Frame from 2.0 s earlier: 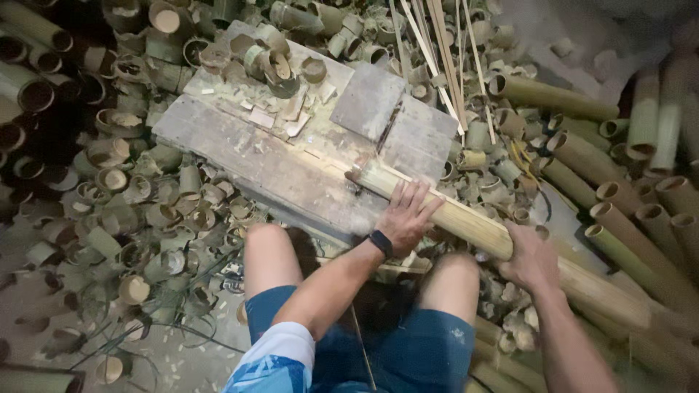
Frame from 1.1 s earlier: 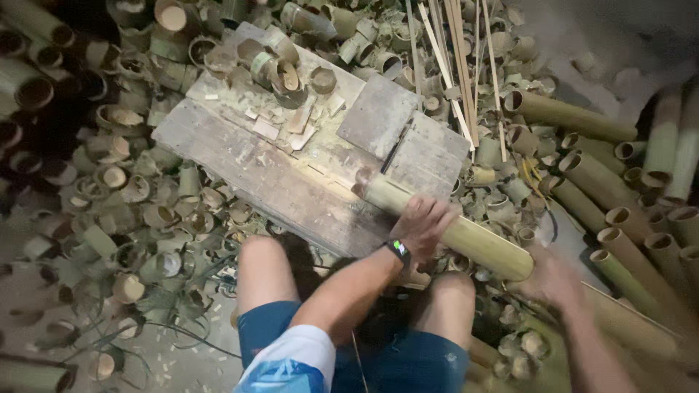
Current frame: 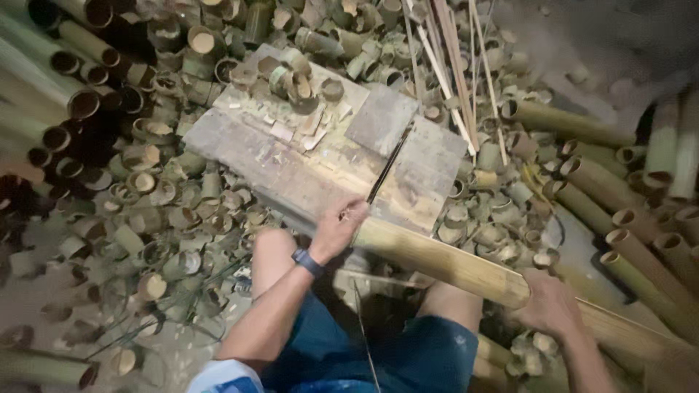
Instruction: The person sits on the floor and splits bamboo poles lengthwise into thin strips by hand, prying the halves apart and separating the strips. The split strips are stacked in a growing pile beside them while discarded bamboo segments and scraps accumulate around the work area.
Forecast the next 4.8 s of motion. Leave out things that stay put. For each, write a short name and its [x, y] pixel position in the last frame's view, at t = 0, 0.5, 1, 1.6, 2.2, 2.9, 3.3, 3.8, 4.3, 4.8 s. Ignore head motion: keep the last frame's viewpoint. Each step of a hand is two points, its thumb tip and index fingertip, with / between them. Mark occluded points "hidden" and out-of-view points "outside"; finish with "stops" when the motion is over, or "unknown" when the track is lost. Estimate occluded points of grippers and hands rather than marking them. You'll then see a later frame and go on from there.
pale tan bamboo pole: [513, 290] [483, 294] [440, 279] [429, 305] [478, 251] [500, 255] [504, 249] [517, 251] [520, 244] [520, 241]
flat whitish bamboo strip: [513, 273] [485, 284] [437, 271] [439, 302] [488, 248] [501, 243] [503, 234] [522, 232] stops
left hand: [363, 209]/[360, 198] [349, 216]/[334, 174] [330, 222]/[313, 212] [288, 239]/[277, 238] [476, 225]/[485, 208] [430, 244]/[443, 212] [438, 232]/[444, 196] [439, 205]/[443, 190] [439, 205]/[445, 183] [440, 217]/[443, 186]
right hand: [506, 314]/[515, 281] [474, 319]/[496, 287] [452, 289]/[455, 267] [452, 295]/[446, 289] [514, 314]/[506, 267] [508, 280]/[517, 261] [514, 275]/[518, 252] [522, 271]/[535, 243] [521, 269]/[538, 241] [517, 265]/[536, 240]

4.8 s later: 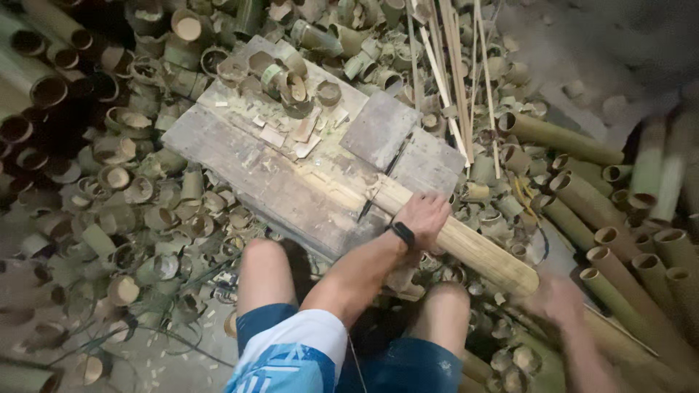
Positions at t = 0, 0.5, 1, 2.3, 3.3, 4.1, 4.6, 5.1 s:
pale tan bamboo pole: [513, 273] [521, 269] [549, 357] outside outside outside outside hidden
green bamboo pole: hidden hidden hidden outside outside [458, 362] [397, 322] [456, 331]
flat whitish bamboo strip: [519, 262] hidden hidden hidden outside outside [463, 367] [495, 349]
left hand: [437, 244]/[442, 213] [432, 245]/[438, 202] [450, 254]/[460, 245] [493, 277]/[493, 277] [472, 348]/[475, 336] [382, 330]/[410, 296] [301, 279]/[310, 258] [349, 284]/[360, 268]
right hand: [509, 299]/[530, 273] [510, 293]/[528, 265] [525, 373]/[541, 340] outside outside outside [460, 380]/[466, 366] [491, 361]/[496, 341]

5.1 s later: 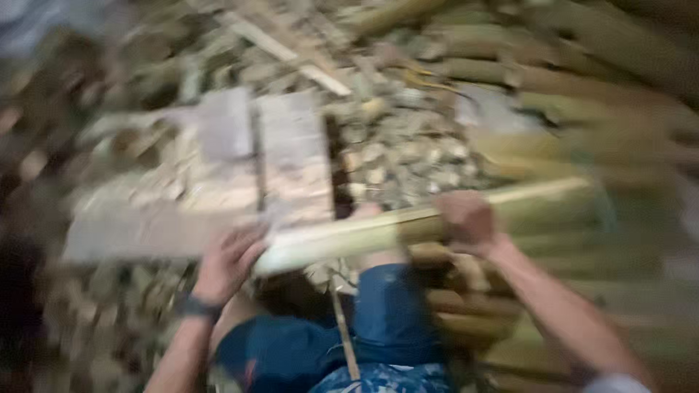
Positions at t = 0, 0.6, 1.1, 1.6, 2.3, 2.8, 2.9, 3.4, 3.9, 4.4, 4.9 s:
green bamboo pole: [426, 222] [440, 151] [447, 142] [446, 138] [443, 137] [443, 191] [435, 190] [380, 193] [375, 209] [474, 109] [412, 167]
flat whitish bamboo strip: [426, 212] [394, 137] [392, 125] [393, 122] hidden hidden hidden [319, 204] [332, 226] [432, 127] [367, 162]
short bamboo ring offcut: hidden hidden hidden hidden [221, 179] [175, 234] [52, 225] hidden hidden hidden hidden
left hand: [262, 250]/[263, 231] [332, 179]/[318, 145] [326, 166]/[323, 145] [331, 167]/[320, 135] [315, 165]/[284, 140] [171, 217]/[172, 207] [81, 227]/[49, 225] [206, 237]/[160, 221] [209, 251]/[189, 249] [264, 206]/[242, 191] [318, 160]/[319, 154]
right hand: [444, 223]/[435, 204] [413, 172]/[406, 143] [419, 170]/[413, 132] [422, 162]/[422, 129] [415, 163]/[403, 132] [415, 225]/[402, 188] [406, 226]/[396, 191] [376, 196]/[369, 184] [355, 250]/[353, 246] [446, 127]/[474, 101] [406, 210]/[405, 165]

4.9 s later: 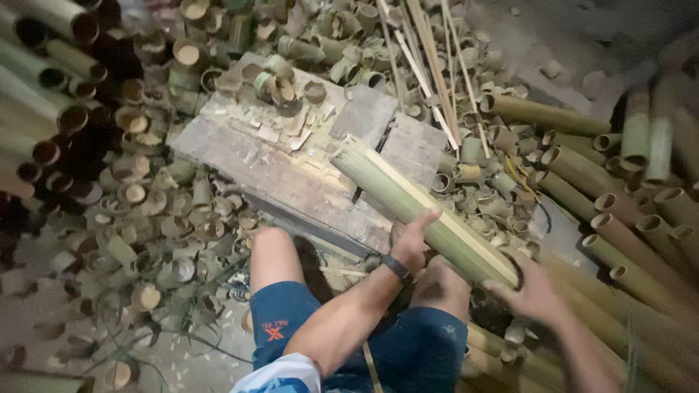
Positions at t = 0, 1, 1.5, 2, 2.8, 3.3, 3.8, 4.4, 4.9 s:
green bamboo pole: [475, 253] [502, 238] [509, 236] [512, 230] [515, 232] [528, 240] outside outside outside
flat whitish bamboo strip: [470, 236] [492, 211] [500, 205] [503, 203] [502, 205] hidden hidden outside [607, 335]
left hand: [437, 211]/[430, 203] [434, 233]/[445, 199] [434, 222]/[444, 195] [436, 213]/[443, 189] [434, 211]/[445, 193] [435, 220]/[440, 183] [472, 302]/[491, 271] [415, 341]/[424, 317] [366, 331]/[375, 310]
right hand: [479, 295]/[495, 256] [509, 277]/[515, 230] [517, 275]/[527, 243] [521, 269]/[529, 236] [520, 266]/[532, 246] [521, 270]/[532, 242] outside outside [560, 286]/[542, 295]

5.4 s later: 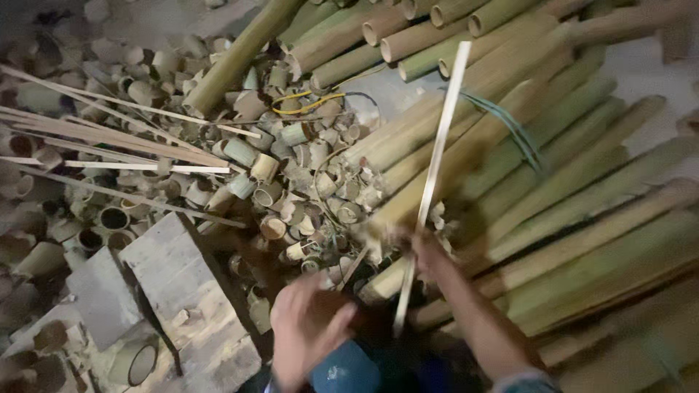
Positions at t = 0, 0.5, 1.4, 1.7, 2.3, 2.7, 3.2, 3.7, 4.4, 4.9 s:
yellow bamboo pole: [464, 155] [390, 272] [315, 296] [322, 275] [303, 299] [279, 324] [270, 321] [290, 288] [280, 332] [304, 210]
flat whitish bamboo strip: [431, 186] [400, 292] [361, 333] outside outside stops
thin tan bamboo strip: outside outside outside outside [465, 331] [325, 181] [220, 172] [281, 314] [288, 305] [261, 220]
short green bamboo offcut: [131, 361] [131, 361] [131, 361] [131, 361] [131, 361] [131, 361] outside hidden hidden hidden
left hand: [343, 316]/[320, 282] outside/[324, 326] outside outside outside outside outside outside outside [238, 287]/[205, 270]
right hand: [393, 221]/[393, 224] [436, 310]/[435, 282] [362, 344]/[355, 334] outside [478, 315]/[470, 297] [419, 228]/[423, 211] [272, 192]/[284, 178] [338, 255]/[333, 245] [286, 345]/[254, 315] [302, 238]/[277, 211]

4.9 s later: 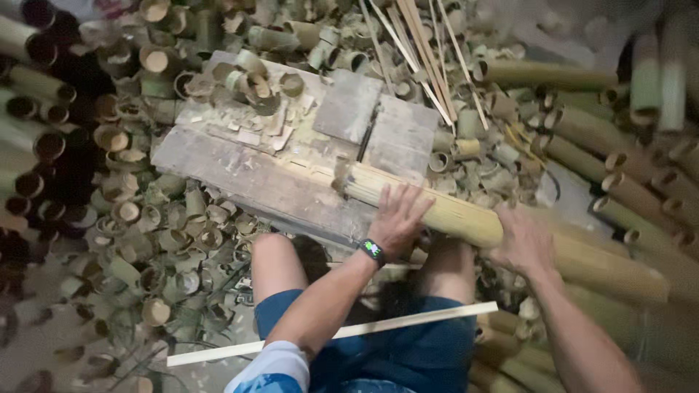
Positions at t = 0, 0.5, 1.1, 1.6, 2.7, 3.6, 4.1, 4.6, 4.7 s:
yellow bamboo pole: [497, 231] [487, 210] [501, 206] [504, 204] [522, 260] [443, 232] [418, 234] [491, 220] [528, 183]
thin tan bamboo strip: [470, 205] hidden hidden hidden [525, 244] [429, 205] [405, 218] [476, 231] [525, 184]
left hand: [421, 224]/[433, 197] [422, 206]/[426, 175] [426, 194]/[431, 172] [428, 195]/[435, 167] [346, 150]/[347, 131] [318, 187]/[306, 162] [311, 191]/[306, 188] [346, 201]/[338, 194] [384, 202]/[370, 180]
right hand: [489, 248]/[495, 216] [480, 235]/[485, 202] [496, 236]/[508, 201] [493, 229]/[500, 193] [520, 287]/[531, 253] [457, 255]/[470, 227] [440, 244]/[447, 227] [528, 220]/[517, 199] [580, 195]/[572, 174]

